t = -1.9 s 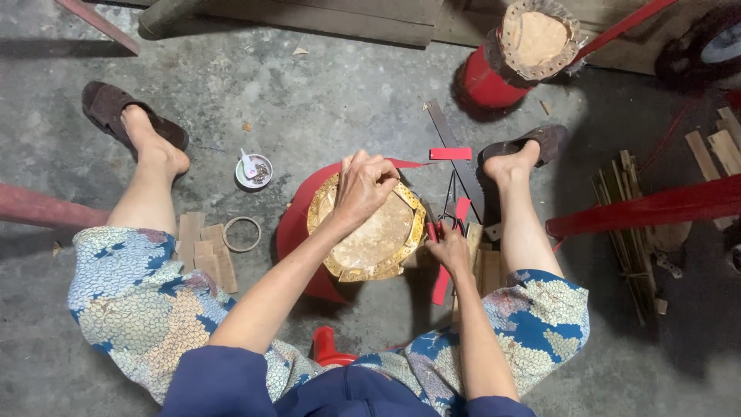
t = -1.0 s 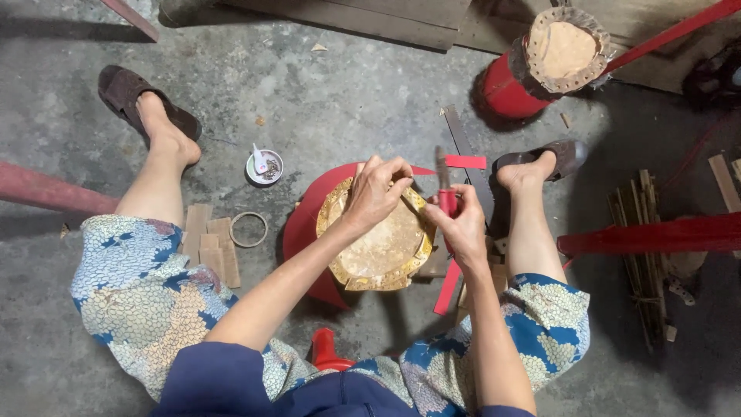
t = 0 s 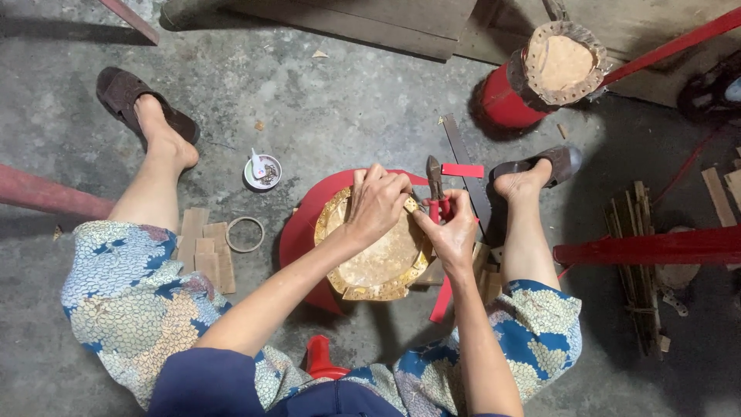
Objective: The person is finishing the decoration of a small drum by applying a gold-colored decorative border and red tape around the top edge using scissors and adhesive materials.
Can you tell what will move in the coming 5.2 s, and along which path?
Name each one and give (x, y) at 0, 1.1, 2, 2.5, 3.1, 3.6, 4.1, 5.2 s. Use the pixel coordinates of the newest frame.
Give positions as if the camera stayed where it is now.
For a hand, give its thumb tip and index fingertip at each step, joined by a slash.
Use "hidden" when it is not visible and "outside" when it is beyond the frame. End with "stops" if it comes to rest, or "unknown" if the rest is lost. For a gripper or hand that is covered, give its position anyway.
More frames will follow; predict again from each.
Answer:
red-handled cutting pliers: (438, 200) (426, 198) (424, 198) (424, 198) (424, 198) (429, 195) (428, 186) (452, 212)
right hand: (414, 216)/(437, 199) (412, 216)/(427, 197) (413, 215)/(427, 198) (412, 215)/(427, 198) (411, 215)/(427, 198) (413, 211)/(430, 193) (412, 197)/(426, 182) (456, 215)/(457, 193)

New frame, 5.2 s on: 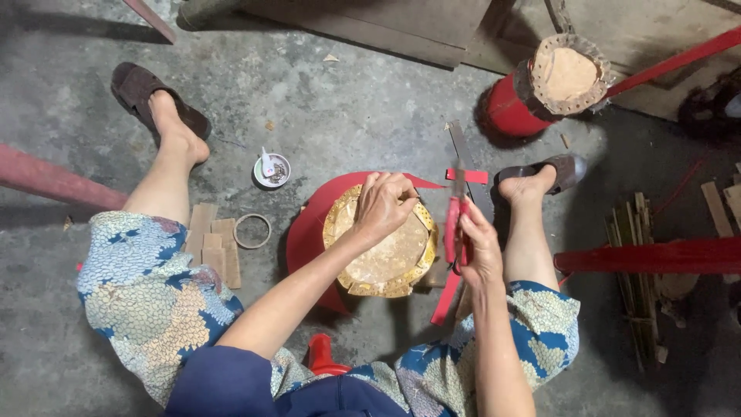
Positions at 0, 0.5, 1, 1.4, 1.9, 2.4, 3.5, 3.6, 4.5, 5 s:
red-handled cutting pliers: (457, 214) (477, 221) (454, 224) (437, 229) (463, 221) (483, 230) (457, 234) (455, 225) (435, 227) (429, 226)
right hand: (462, 218)/(463, 196) (471, 234)/(458, 204) (431, 245)/(459, 208) (426, 246)/(451, 212) (457, 240)/(466, 211) (497, 234)/(473, 219) (463, 249)/(442, 220) (446, 257)/(448, 217) (422, 244)/(447, 214) (414, 244)/(435, 214)

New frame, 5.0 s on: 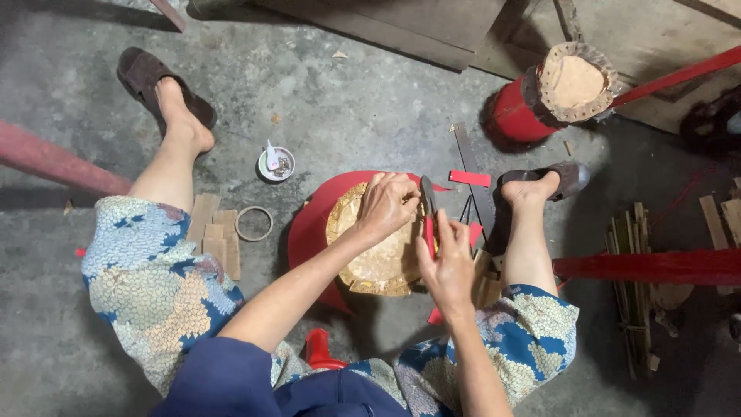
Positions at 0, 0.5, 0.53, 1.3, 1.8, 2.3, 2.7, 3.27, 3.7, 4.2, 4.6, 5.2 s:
red-handled cutting pliers: (432, 225) (453, 218) (445, 224) (436, 218) (448, 222) (453, 224) (443, 223) (439, 221) (434, 225) (433, 216) (471, 223) (487, 231)
right hand: (417, 242)/(438, 213) (425, 238)/(453, 208) (418, 240)/(442, 210) (419, 238)/(441, 207) (429, 240)/(456, 213) (434, 241)/(460, 214) (426, 239)/(451, 213) (422, 238)/(452, 210) (423, 233)/(450, 206) (417, 237)/(441, 207) (492, 235)/(470, 214) (513, 241)/(470, 217)

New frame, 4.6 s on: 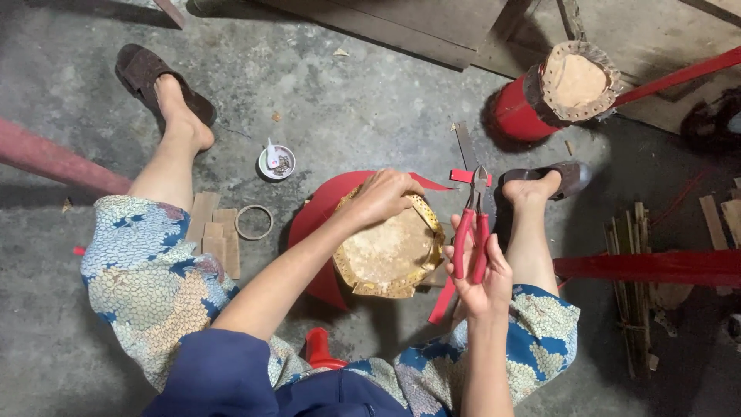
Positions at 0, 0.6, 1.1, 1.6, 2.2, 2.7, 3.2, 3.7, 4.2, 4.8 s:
red-handled cutting pliers: (474, 222) (489, 231) (450, 225) (449, 218) (445, 212) (453, 218) (464, 229) (455, 220) (479, 225) (447, 220)
left hand: (408, 203)/(421, 196) (412, 204)/(420, 199) (412, 205)/(417, 199) (411, 204)/(410, 193) (409, 203)/(408, 180) (411, 203)/(413, 183) (411, 203)/(424, 195) (447, 183)/(441, 185) (413, 202)/(419, 198) (411, 200)/(414, 196)
right hand: (495, 235)/(473, 213) (515, 241)/(472, 216) (430, 245)/(458, 216) (426, 236)/(459, 207) (429, 234)/(456, 207) (436, 237)/(464, 210) (486, 242)/(465, 227) (430, 252)/(486, 203) (454, 248)/(490, 219) (423, 240)/(451, 214)

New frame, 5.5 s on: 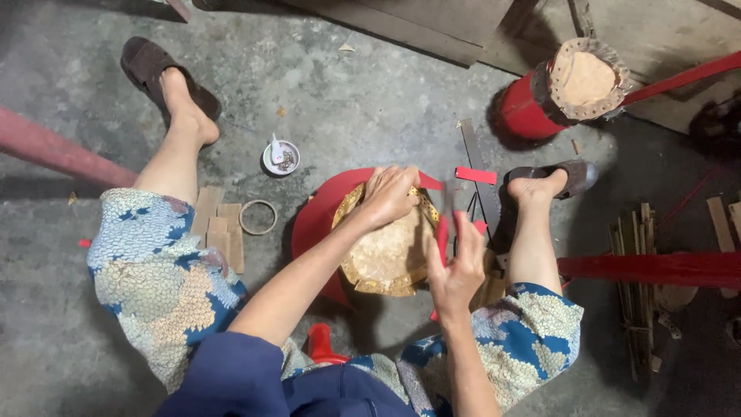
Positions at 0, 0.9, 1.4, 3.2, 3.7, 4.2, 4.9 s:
red-handled cutting pliers: (447, 225) (458, 242) hidden (426, 271) stops
left hand: (415, 201)/(414, 191) (399, 182)/(402, 182) (392, 190)/(397, 184) (352, 187)/(360, 174) stops
right hand: (426, 238)/(457, 213) (438, 246)/(467, 236) (439, 258)/(442, 251) (528, 206)/(520, 208) (542, 169)/(526, 175) stops

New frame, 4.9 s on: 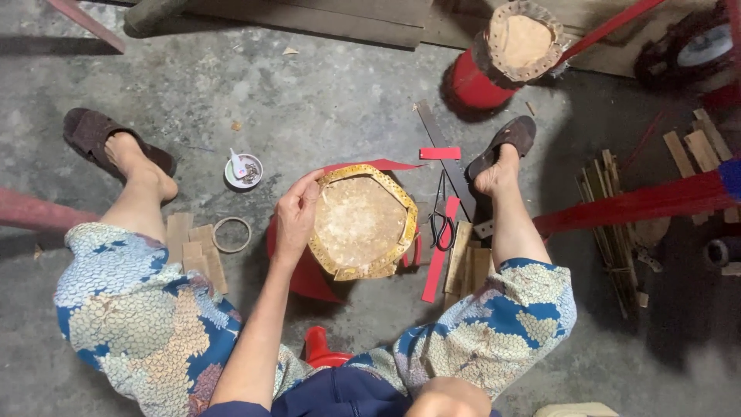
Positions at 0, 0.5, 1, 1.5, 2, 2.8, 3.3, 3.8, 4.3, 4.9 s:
left hand: (314, 185)/(323, 173) (313, 184)/(323, 173) (313, 184)/(319, 170) (314, 187)/(317, 171) (291, 207)/(291, 186) (316, 215)/(311, 191) (362, 156)/(362, 158) (369, 167)/(371, 163) (371, 169)/(374, 166) (400, 225)/(401, 211)
right hand: (503, 135)/(491, 144) (503, 135)/(490, 145) (429, 240)/(431, 225) (402, 216)/(411, 196) (409, 212)/(420, 193) (409, 211)/(416, 189) (412, 205)/(410, 187) (411, 202)/(408, 184) (410, 203)/(406, 185) (445, 218)/(441, 213)

